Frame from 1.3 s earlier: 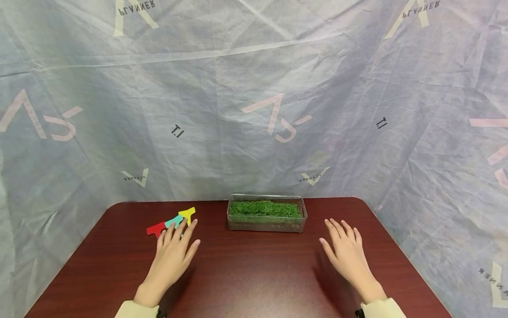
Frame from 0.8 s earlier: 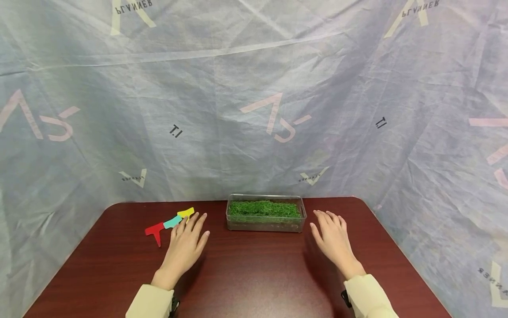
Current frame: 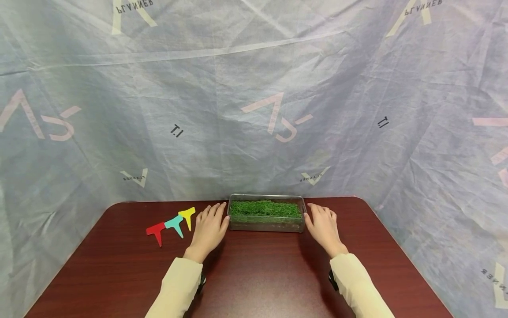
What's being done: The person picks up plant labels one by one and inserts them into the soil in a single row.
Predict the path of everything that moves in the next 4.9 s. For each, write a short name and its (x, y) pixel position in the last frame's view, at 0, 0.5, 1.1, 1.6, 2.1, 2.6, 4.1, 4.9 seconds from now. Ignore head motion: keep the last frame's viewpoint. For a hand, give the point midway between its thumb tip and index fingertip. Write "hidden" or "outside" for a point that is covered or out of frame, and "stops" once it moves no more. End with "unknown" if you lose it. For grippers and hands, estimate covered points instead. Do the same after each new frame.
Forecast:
clear plastic planter with green grass: (267, 214) (267, 214) (266, 213) (267, 213) (267, 214) (265, 217) (260, 233) (259, 242)
left hand: (227, 211) (228, 210) (231, 210) (232, 211) (232, 213) (230, 217) (221, 236) (219, 247)
right hand: (307, 209) (305, 209) (305, 209) (305, 210) (305, 210) (304, 214) (304, 233) (306, 241)

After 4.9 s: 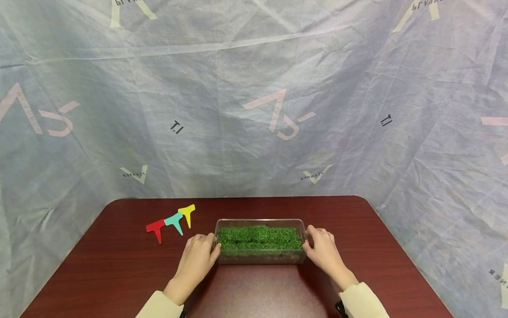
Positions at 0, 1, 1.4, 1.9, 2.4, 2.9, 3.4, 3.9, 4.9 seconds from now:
left hand: (219, 246) (215, 257) (214, 256) (211, 251) (200, 236) (185, 229) (176, 220) (174, 221) (179, 225)
right hand: (307, 241) (308, 250) (307, 249) (305, 238) (301, 232) stops

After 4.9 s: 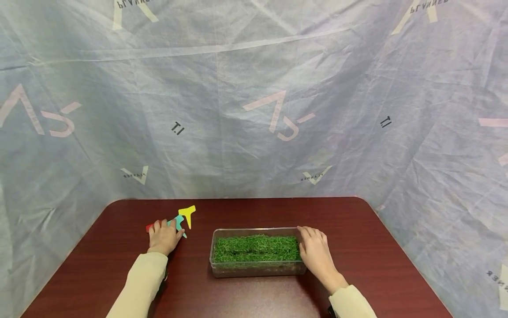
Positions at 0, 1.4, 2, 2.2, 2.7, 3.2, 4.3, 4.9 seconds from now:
teal T-shaped plant label: (179, 222) (180, 222) (183, 219) (185, 216) (195, 211) (214, 206) (260, 220) (276, 229)
left hand: (179, 226) (179, 222) (180, 215) (182, 213) (190, 209) (211, 202) (258, 216) (274, 226)

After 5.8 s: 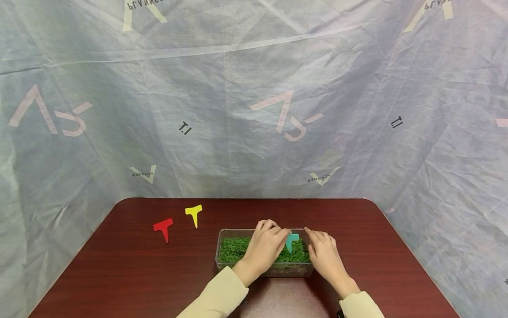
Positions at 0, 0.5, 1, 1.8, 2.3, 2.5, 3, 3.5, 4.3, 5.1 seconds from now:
left hand: (291, 236) (294, 239) (296, 239) (297, 239) (297, 238) (296, 238) (288, 236) (265, 226) (213, 219) (180, 223)

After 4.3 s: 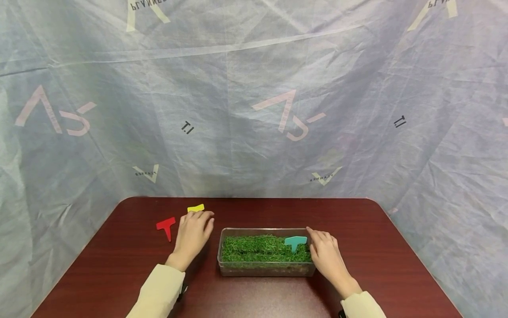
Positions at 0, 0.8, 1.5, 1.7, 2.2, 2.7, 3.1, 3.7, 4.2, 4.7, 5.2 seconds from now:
left hand: (215, 218) (182, 222) (167, 225) (167, 227) (167, 229) (167, 229) (170, 228) (168, 230) (169, 231) (170, 227) (171, 225)

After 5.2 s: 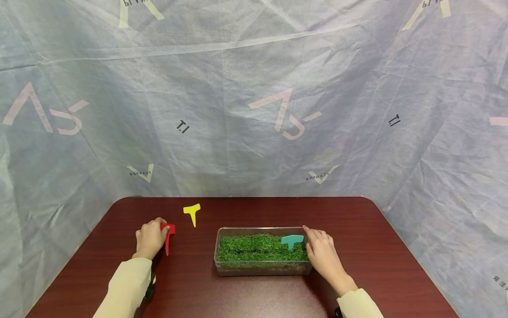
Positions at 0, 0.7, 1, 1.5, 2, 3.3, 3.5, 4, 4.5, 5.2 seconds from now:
red T-shaped plant label: (169, 232) (176, 227) (183, 221) (195, 212) (210, 207) (249, 216) (254, 222) (263, 233) (267, 237) (267, 241)
left hand: (166, 225) (174, 219) (180, 216) (192, 209) (207, 206) (246, 215) (252, 221) (261, 232) (264, 236) (266, 240)

